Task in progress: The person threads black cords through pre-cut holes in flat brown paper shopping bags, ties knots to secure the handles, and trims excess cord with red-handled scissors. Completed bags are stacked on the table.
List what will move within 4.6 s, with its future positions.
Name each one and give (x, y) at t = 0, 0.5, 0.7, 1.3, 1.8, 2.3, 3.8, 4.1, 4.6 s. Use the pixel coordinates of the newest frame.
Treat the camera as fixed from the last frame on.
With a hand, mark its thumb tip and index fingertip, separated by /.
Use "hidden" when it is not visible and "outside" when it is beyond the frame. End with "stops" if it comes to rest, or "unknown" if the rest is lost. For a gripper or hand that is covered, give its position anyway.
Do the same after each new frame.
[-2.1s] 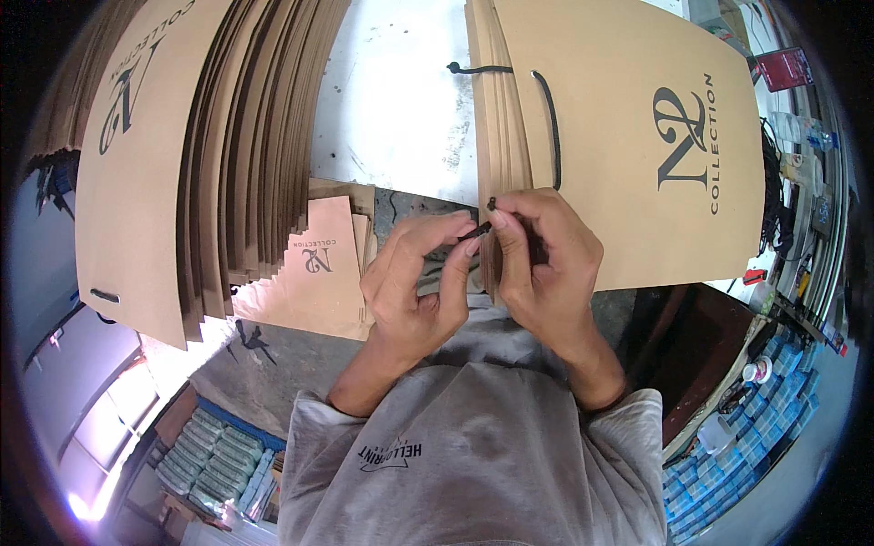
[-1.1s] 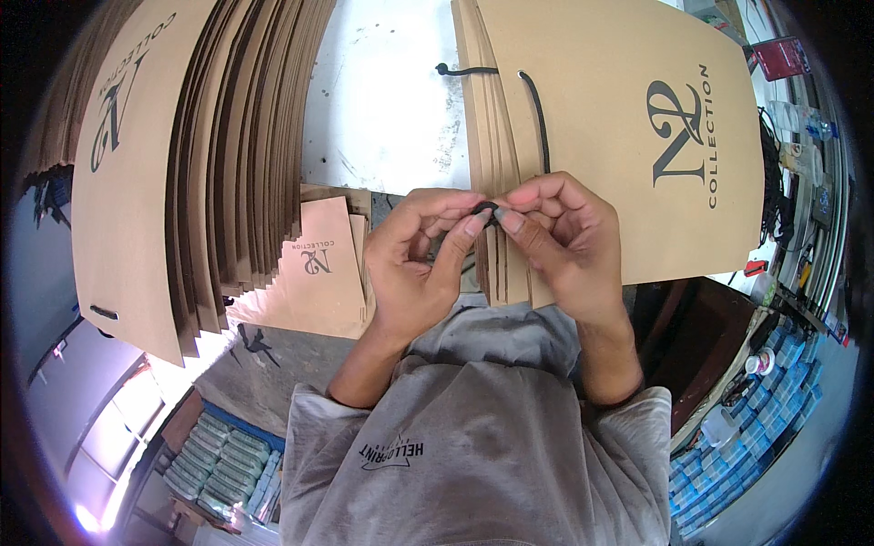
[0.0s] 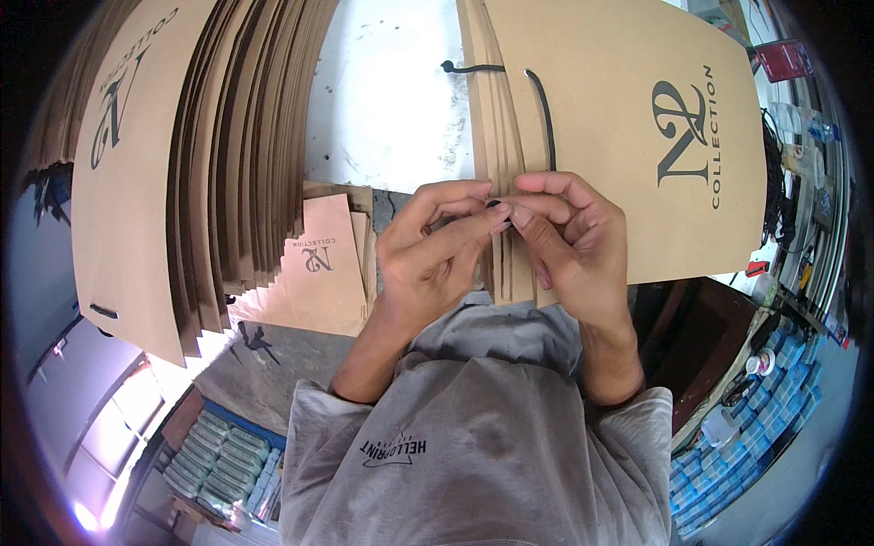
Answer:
knotted black handle cord: (549, 126) (549, 126) (548, 128) (547, 126) (548, 126) (519, 129) (551, 124) (528, 122) (531, 120)
left hand: (488, 219)/(503, 207) (443, 207)/(447, 200) (412, 201)/(419, 194) (368, 186)/(372, 179) (364, 180)/(371, 161) (428, 218)/(431, 205) (370, 193)/(369, 207) (363, 197)/(377, 208) (480, 232)/(474, 192)
right hand: (517, 211)/(519, 183) (504, 231)/(503, 216) (500, 232)/(501, 220) (512, 235)/(511, 229) (514, 224)/(514, 222) (483, 235)/(484, 229) (523, 216)/(520, 220) (503, 214)/(504, 211) (504, 220)/(505, 209)

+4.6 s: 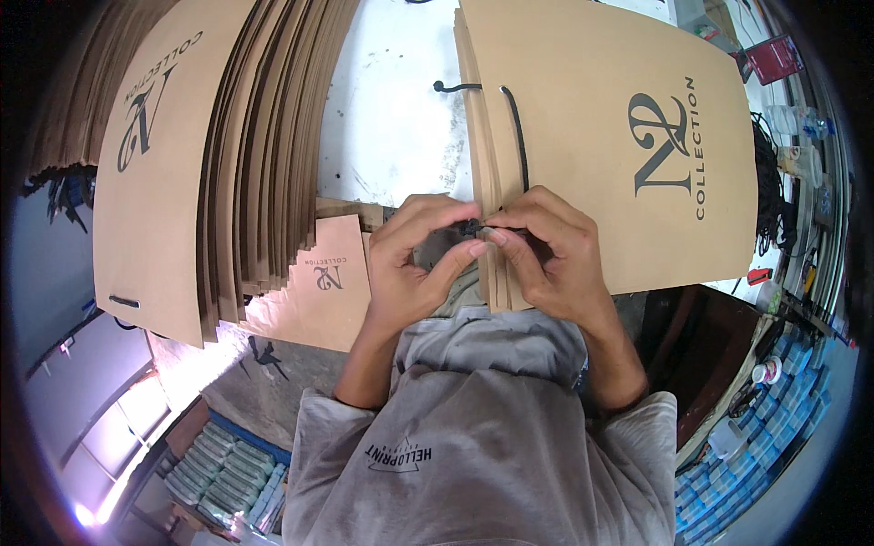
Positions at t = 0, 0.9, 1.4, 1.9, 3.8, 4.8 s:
knotted black handle cord: (520, 141) (519, 139) (519, 139) (514, 140) (547, 145) (543, 140)
red utility knife: (759, 276) (759, 276) (759, 276) (759, 276) (447, 272) (450, 263)
left hand: (475, 246)/(469, 209) (474, 239)/(477, 219) (444, 222)/(450, 217) (429, 222)/(430, 220) (430, 227)/(424, 234) (426, 222)/(417, 224)
right hand: (497, 234)/(498, 224) (501, 235)/(501, 229) (495, 239)/(497, 232) (493, 241)/(493, 233) (452, 305)/(467, 258) (455, 305)/(469, 253)

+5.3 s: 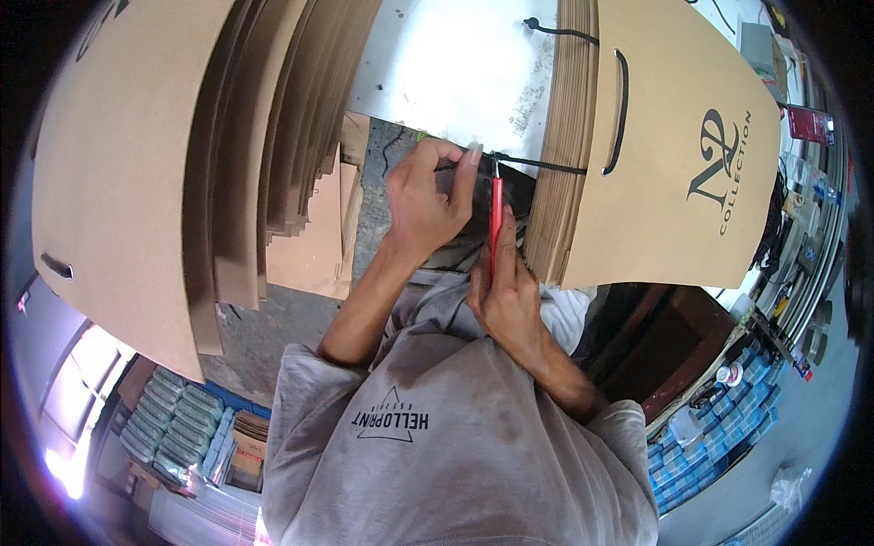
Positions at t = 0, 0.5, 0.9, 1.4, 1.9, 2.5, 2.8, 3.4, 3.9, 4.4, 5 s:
red utility knife: (496, 216) (496, 212) (496, 215) (494, 209) (488, 246) (494, 216) (497, 215) (494, 220) (491, 204) (495, 210) (509, 257)
left hand: (474, 153)/(458, 159) (481, 149)/(464, 164) (480, 148)/(462, 164) (480, 144)/(463, 161) (462, 142)/(447, 160) (469, 148)/(450, 163) (470, 148)/(449, 163) (479, 146)/(449, 168) (479, 142)/(448, 163) (480, 143)/(449, 162) (463, 163)/(439, 180)
right hand: (480, 260)/(515, 207) (480, 264)/(514, 208) (480, 267)/(516, 211) (483, 248)/(511, 205) (476, 270)/(500, 230) (485, 253)/(513, 203) (486, 252)/(515, 204) (483, 260)/(510, 209) (471, 243)/(491, 222) (475, 253)/(489, 239) (473, 260)/(477, 246)

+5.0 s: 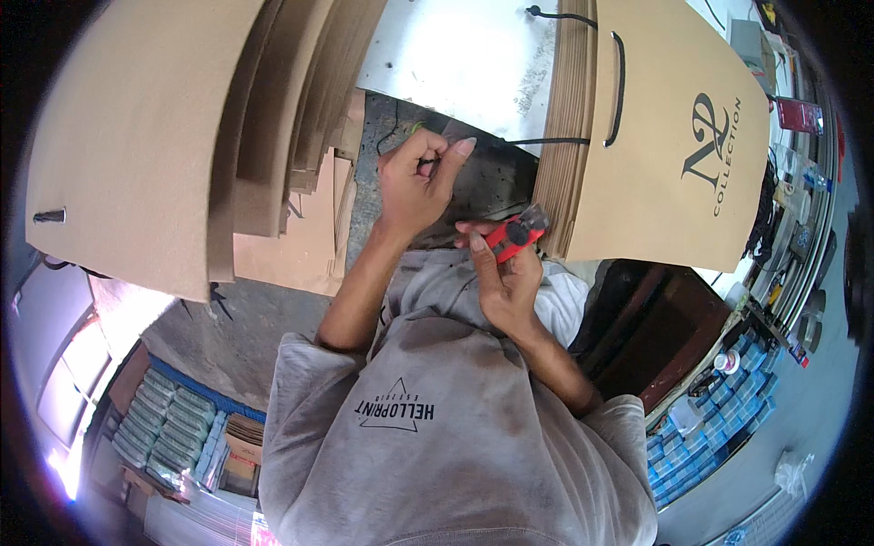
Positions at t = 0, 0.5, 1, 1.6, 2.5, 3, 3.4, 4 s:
knotted black handle cord: (621, 89) (622, 89) (618, 93) (617, 100) (604, 95) (599, 116) (598, 114) (590, 120)
red utility knife: (512, 236) (544, 200) (544, 175) (545, 170) (535, 182) (521, 300) (512, 283) (494, 275)
left hand: (464, 144)/(441, 161) (454, 185)/(431, 198) (451, 166)/(430, 179) (475, 160)/(476, 131) (453, 232)/(477, 200) (460, 279)/(508, 233) (473, 284)/(519, 233) (462, 279)/(509, 247)
right hand: (475, 240)/(479, 227) (498, 168)/(486, 175) (492, 146)/(486, 149) (500, 144)/(487, 159) (496, 168)/(472, 175) (518, 326)/(507, 292) (512, 306)/(515, 270) (498, 296)/(504, 261)

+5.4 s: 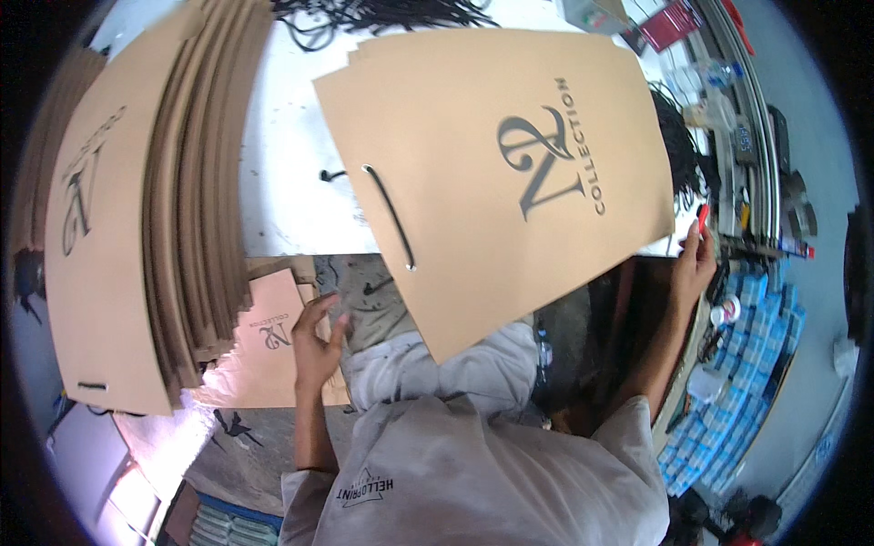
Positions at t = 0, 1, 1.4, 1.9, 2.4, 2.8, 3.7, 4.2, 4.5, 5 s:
brown paper shopping bag: (498, 177) (663, 162) (558, 185) (545, 179) (529, 187) (523, 209) (498, 205) (505, 196) (486, 201) (486, 201)
knotted black handle cord: (392, 216) (392, 216) (392, 216) (392, 216) (392, 216) (392, 216) (392, 216) (392, 216) (392, 216) (397, 177)
red utility knife: (702, 218) (667, 234) (667, 234) (667, 234) (667, 234) hidden hidden hidden hidden hidden
black handle cord: hidden hidden hidden hidden hidden (538, 132) (503, 147) (453, 234) (437, 209) (435, 209)
left hand: (341, 317)/(332, 296) (289, 167)/(285, 148) (335, 252)/(353, 243) (325, 227)/(322, 220) (375, 221)/(353, 200) (389, 228)/(381, 193) (369, 260)/(376, 212) (400, 239)/(383, 192) (378, 225)/(367, 200) (358, 193)/(354, 179)
right hand: (698, 231)/(692, 228) (680, 209)/(683, 208) (679, 196)/(678, 196) (679, 171)/(678, 179) (708, 146)/(712, 139) (440, 203)/(440, 186) (402, 247)/(389, 228) (404, 317)/(377, 306) (412, 274)/(384, 268) (411, 275)/(388, 268)

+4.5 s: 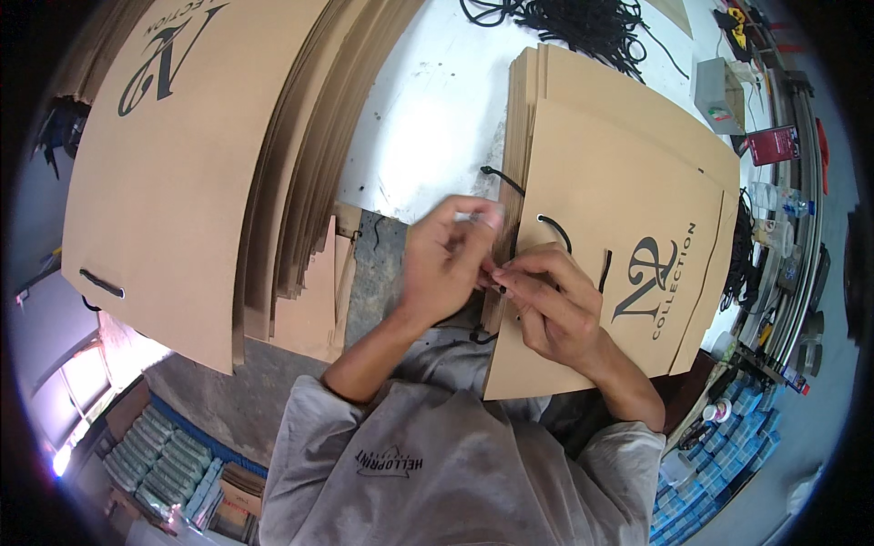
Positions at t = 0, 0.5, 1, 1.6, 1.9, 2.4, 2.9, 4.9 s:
knotted black handle cord: (503, 177) (500, 177) (484, 194) (474, 225) (471, 215) (476, 206) (477, 202) (281, 393)
black handle cord: (565, 239) (559, 236) (558, 235) (558, 325) stops
left hand: (494, 226)/(488, 196) (479, 184)/(482, 170) (458, 204)/(451, 186) (466, 233)/(451, 233) (441, 216)/(417, 205) (426, 198)/(403, 205) (420, 190)/(395, 219) (250, 410)/(251, 413)
right hand: (515, 287)/(500, 274) (512, 287)/(501, 275) (512, 286)/(502, 271) (504, 234)/(499, 220) (501, 231)/(500, 219) (509, 216)/(511, 207) (509, 212)/(512, 207) (593, 178)/(594, 144)

